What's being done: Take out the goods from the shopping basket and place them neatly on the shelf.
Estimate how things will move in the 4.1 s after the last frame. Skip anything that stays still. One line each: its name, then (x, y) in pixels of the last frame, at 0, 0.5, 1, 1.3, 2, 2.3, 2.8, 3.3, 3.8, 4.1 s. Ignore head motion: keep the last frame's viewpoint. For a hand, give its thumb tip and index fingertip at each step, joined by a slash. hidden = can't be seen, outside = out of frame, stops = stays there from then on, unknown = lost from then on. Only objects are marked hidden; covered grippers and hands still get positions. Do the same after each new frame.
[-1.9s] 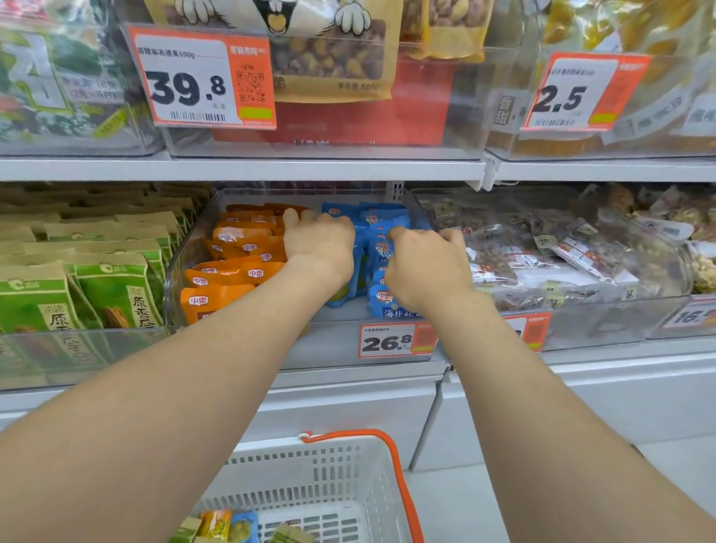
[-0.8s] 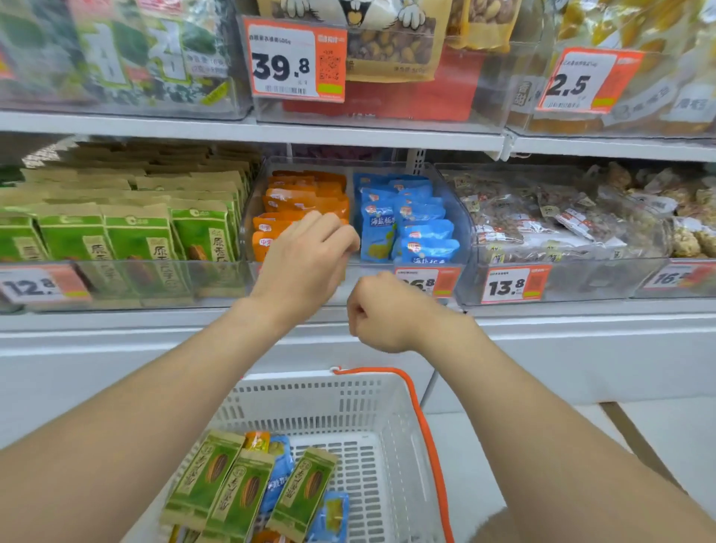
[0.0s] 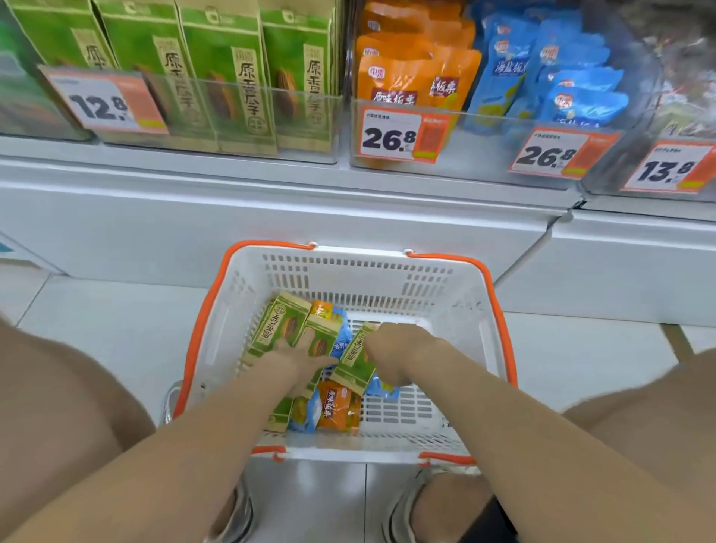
green sunflower seed packet: (318, 339) (319, 369) (357, 283) (332, 166) (295, 64) (298, 76) (300, 84) stops
green sunflower seed packet: (357, 360) (357, 360) (357, 360) (357, 360) (357, 360) (357, 360) (357, 360) (357, 360) (363, 355) (363, 338)
left hand: (280, 373)/(339, 358) (296, 359)/(314, 352) (343, 279)/(346, 264) (311, 135)/(323, 135) (217, 0)/outside (225, 4)/outside (295, 181)/(284, 185) (316, 368)/(334, 358) (337, 389)/(374, 378) (345, 356)/(361, 339)
right hand: (394, 362)/(380, 361) (391, 341)/(384, 344) (370, 265)/(374, 259) (346, 135)/(346, 102) (304, 27)/outside (302, 28)/(316, 5) (335, 172)/(335, 166) (386, 358)/(375, 354) (407, 357)/(399, 352) (408, 340)/(394, 335)

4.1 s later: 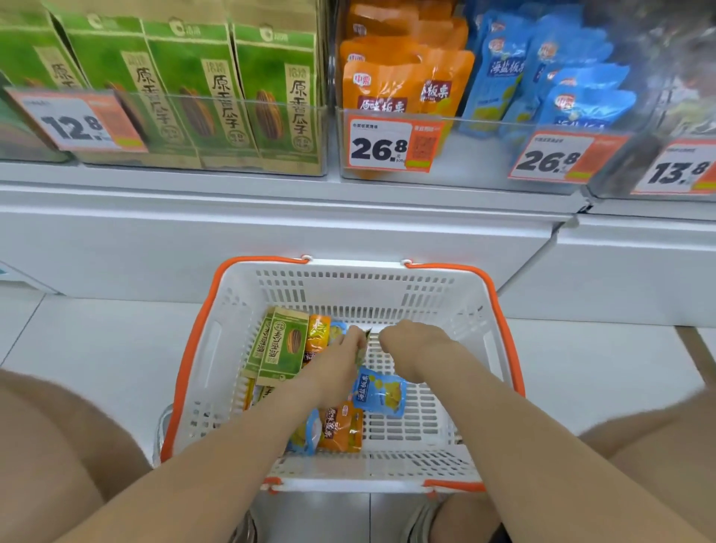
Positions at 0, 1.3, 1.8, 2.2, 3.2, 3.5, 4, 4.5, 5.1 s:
green sunflower seed packet: (364, 349) outside outside outside hidden hidden hidden hidden hidden
green sunflower seed packet: (284, 346) (284, 346) (284, 346) (284, 346) (284, 346) (284, 346) (277, 340) (256, 293) (191, 129)
left hand: (343, 373)/(359, 355) (192, 48)/(167, 0) (214, 70)/(167, 20) (174, 24)/(138, 14) (251, 232)/(244, 225) (244, 309)/(246, 316) (239, 298)/(246, 304) (264, 256)/(223, 287) (103, 20)/(151, 69)
right hand: (408, 355)/(394, 350) outside outside outside (292, 223)/(282, 239) (318, 333)/(299, 336) (296, 365)/(263, 345) (223, 293)/(271, 277) (196, 92)/(204, 55)

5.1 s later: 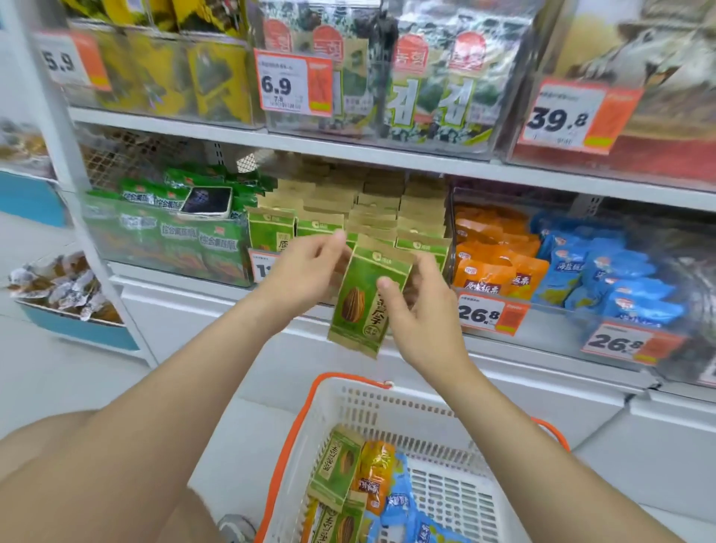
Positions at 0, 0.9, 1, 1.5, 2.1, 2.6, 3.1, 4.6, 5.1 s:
green sunflower seed packet: (369, 296) (323, 202) (318, 203) (320, 220) hidden hidden hidden hidden hidden
green sunflower seed packet: (336, 468) (336, 468) (336, 468) (336, 468) (336, 468) (332, 461) (334, 482) (328, 230) (269, 177)
left hand: (344, 239)/(355, 261) (292, 214)/(307, 215) (293, 213)/(307, 215) (291, 211)/(303, 207) (324, 366)/(338, 350) (310, 412)/(331, 401) (321, 406)/(319, 404) (284, 237)/(287, 238) (242, 214)/(257, 211)
right hand: (384, 279)/(393, 261) (327, 187)/(323, 174) (328, 195)/(321, 193) (324, 204)/(318, 220) (355, 365)/(346, 371) (364, 469)/(330, 442) (335, 515)/(327, 455) (343, 216)/(342, 220) (288, 170)/(291, 183)

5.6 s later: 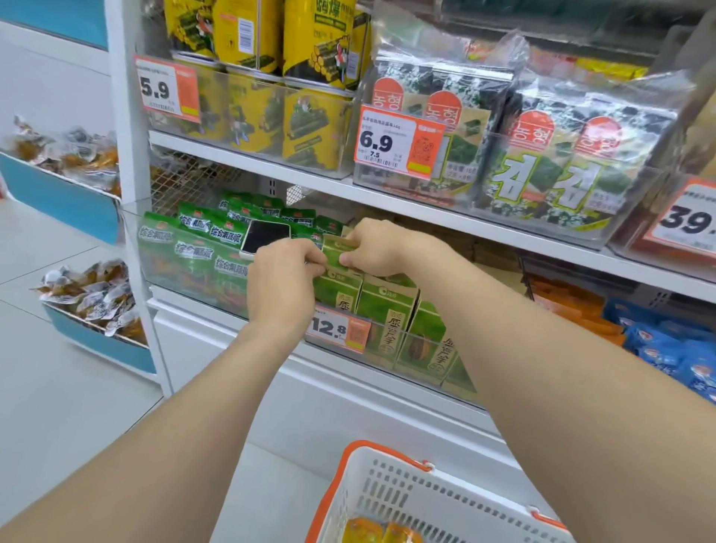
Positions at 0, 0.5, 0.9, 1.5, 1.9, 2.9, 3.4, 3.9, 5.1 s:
blue chestnut pouch: outside outside outside outside outside (680, 459) (701, 392) (660, 380) (663, 402)
left hand: (315, 261)/(325, 260) (321, 260)/(315, 252) (385, 405)/(369, 421) outside outside (630, 429)/(628, 416) (658, 405)/(654, 382) (658, 395)/(643, 384) outside
right hand: (340, 256)/(347, 240) (352, 252)/(341, 256) (417, 405)/(407, 410) outside outside (659, 417)/(654, 405) (705, 368)/(687, 347) (677, 377)/(657, 349) outside

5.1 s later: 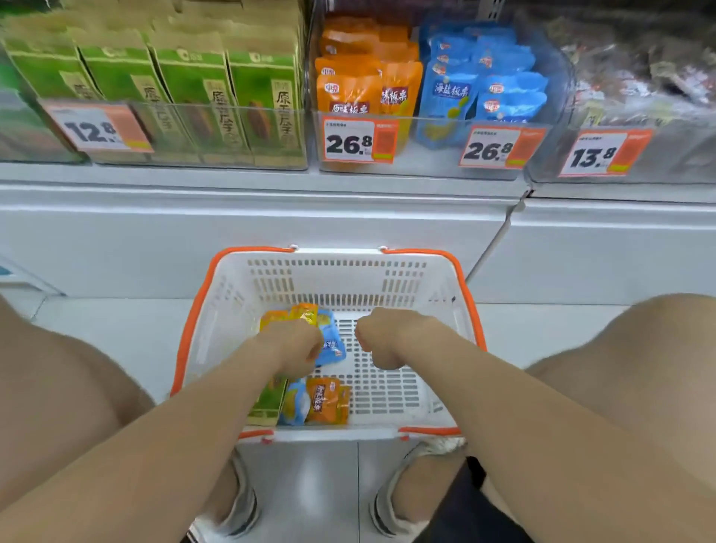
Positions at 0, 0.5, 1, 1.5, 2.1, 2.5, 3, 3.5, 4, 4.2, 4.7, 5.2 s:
blue chestnut pouch: (295, 403) (294, 412) (355, 303) (353, 232) (441, 52) (460, 76) (471, 98) (456, 104) stops
blue chestnut pouch: (329, 338) (329, 338) (329, 338) (329, 338) (329, 338) (329, 338) (329, 338) (329, 338) (329, 338) (329, 338) (328, 332) (354, 328)
left hand: (301, 358)/(302, 361) (287, 396)/(309, 389) (335, 291)/(332, 290) (362, 261)/(351, 248) (453, 36)/(430, 22) (458, 68)/(444, 35) (461, 90)/(452, 67) (451, 58)/(454, 52) (333, 264)/(325, 268) (332, 313)/(327, 309) (316, 352)/(349, 337) (358, 341)/(351, 313)
right hand: (385, 345)/(381, 349) (365, 347)/(364, 348) (380, 293)/(372, 266) (366, 208)/(364, 205) (470, 10)/outside (540, 75)/(513, 56) (528, 91)/(503, 76) (488, 91)/(478, 94) (383, 302)/(376, 301) (390, 314)/(389, 316) (389, 310)/(382, 309) (388, 298)/(383, 296)

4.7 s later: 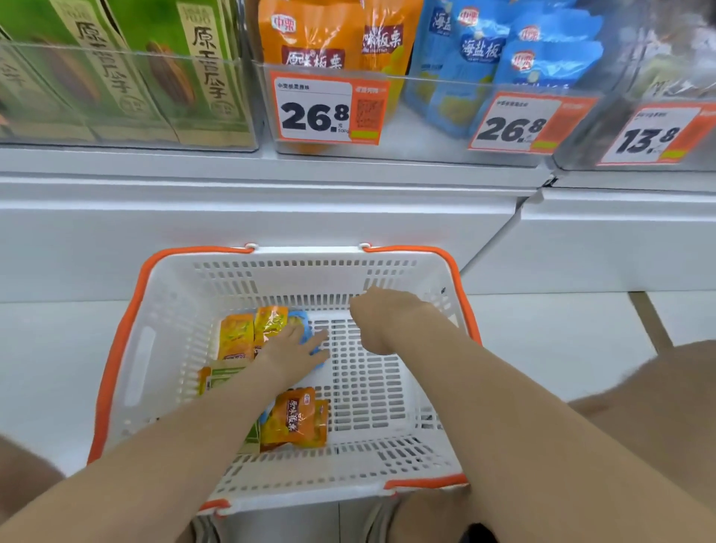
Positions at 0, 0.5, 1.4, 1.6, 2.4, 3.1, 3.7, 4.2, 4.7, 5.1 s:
green sunflower seed packet: (237, 403) (237, 403) (237, 403) (237, 403) (237, 403) (237, 403) (237, 403) (229, 433) (269, 315) (247, 291)
blue chestnut pouch: (302, 336) (332, 335) (410, 190) (462, 50) (489, 47) (475, 75) stops
left hand: (289, 361)/(327, 342) (337, 352)/(328, 318) (437, 170)/(390, 125) (496, 30)/outside (498, 75)/(483, 15) (462, 33)/(476, 1) (247, 367)/(258, 368) (240, 380)/(244, 383) (256, 292)/(267, 286) (270, 313)/(282, 258)
right hand: (374, 327)/(365, 323) (373, 311)/(367, 310) (471, 138)/(446, 119) outside (567, 64)/outside (490, 141)/(479, 129) (338, 356)/(333, 368) (327, 355)/(321, 363) (289, 284)/(324, 273) (296, 162)/(301, 215)

